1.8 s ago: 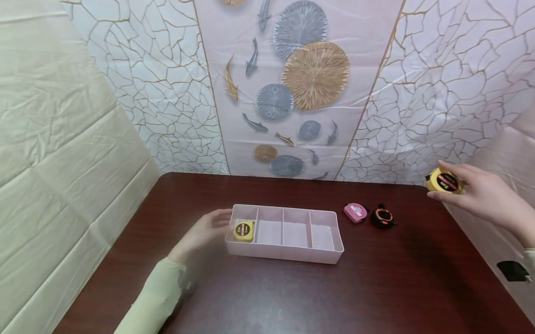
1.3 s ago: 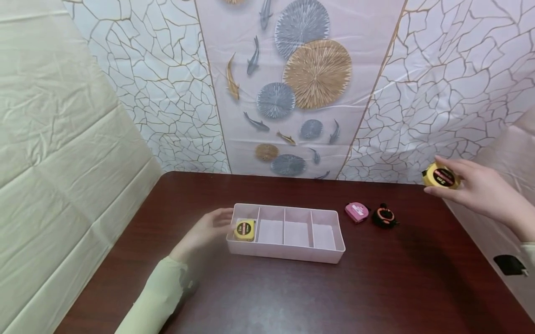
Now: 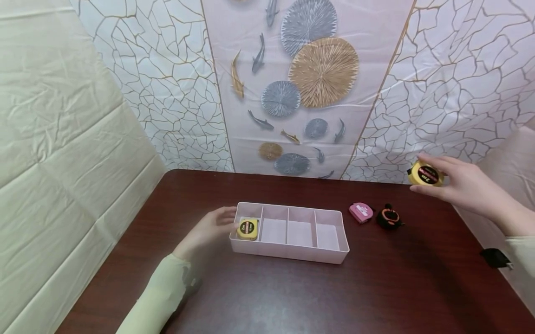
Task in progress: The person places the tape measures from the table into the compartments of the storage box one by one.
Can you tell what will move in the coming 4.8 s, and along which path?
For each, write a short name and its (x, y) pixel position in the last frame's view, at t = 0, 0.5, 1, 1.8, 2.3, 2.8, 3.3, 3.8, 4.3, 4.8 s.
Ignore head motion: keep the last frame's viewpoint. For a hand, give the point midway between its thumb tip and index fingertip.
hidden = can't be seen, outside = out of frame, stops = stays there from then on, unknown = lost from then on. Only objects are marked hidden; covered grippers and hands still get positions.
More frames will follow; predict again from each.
yellow tape measure: (425, 175) (413, 171) (406, 172) (393, 171) (380, 172) (370, 173) (359, 173) (350, 172) (337, 172) (328, 168)
right hand: (417, 172) (406, 169) (399, 169) (387, 171) (374, 173) (364, 173) (353, 172) (345, 172) (333, 172) (325, 168)

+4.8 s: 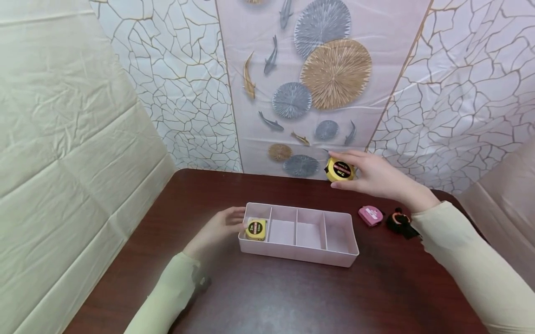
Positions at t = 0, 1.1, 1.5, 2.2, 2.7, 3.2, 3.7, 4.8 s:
yellow tape measure: (339, 170) (315, 161) (309, 158) (301, 150) (293, 152) (292, 155) (292, 164) (285, 177)
right hand: (336, 170) (311, 162) (305, 159) (297, 151) (290, 153) (289, 155) (287, 164) (281, 178)

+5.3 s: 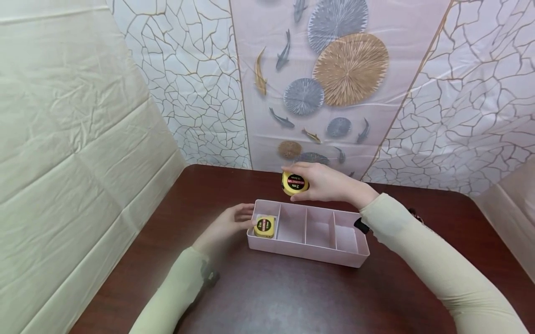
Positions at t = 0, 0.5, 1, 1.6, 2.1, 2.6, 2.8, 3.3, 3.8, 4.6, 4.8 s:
yellow tape measure: (295, 183) (294, 188) (293, 192) (292, 197) (291, 201) (290, 204) (290, 205) (289, 207) (288, 210) (291, 214) (291, 215)
right hand: (291, 183) (291, 189) (290, 193) (289, 198) (288, 202) (287, 205) (287, 206) (286, 208) (286, 211) (288, 216) (289, 217)

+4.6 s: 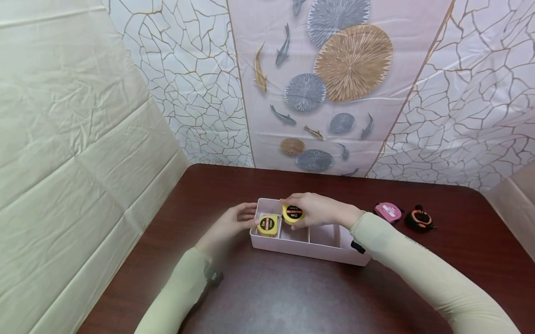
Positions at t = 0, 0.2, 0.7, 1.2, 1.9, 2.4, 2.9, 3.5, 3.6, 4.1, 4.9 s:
yellow tape measure: (293, 213) (294, 214) (295, 216) (295, 219) stops

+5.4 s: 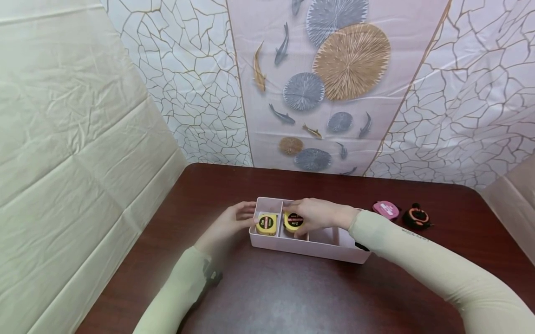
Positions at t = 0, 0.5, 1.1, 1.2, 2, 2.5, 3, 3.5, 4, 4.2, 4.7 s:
right hand: (293, 221) (293, 217) (301, 200) (303, 197) (334, 185) (359, 185) (374, 184) (386, 185) (391, 192) (391, 195) (394, 203)

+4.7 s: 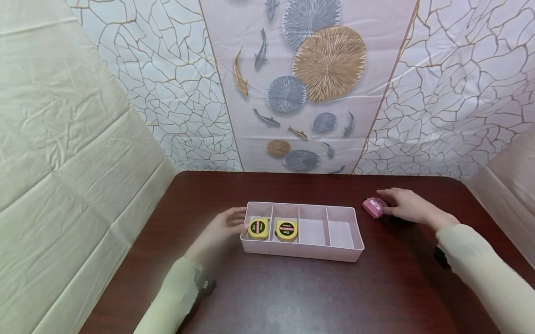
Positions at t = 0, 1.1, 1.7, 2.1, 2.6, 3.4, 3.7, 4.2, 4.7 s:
right hand: (382, 199) (376, 206) stops

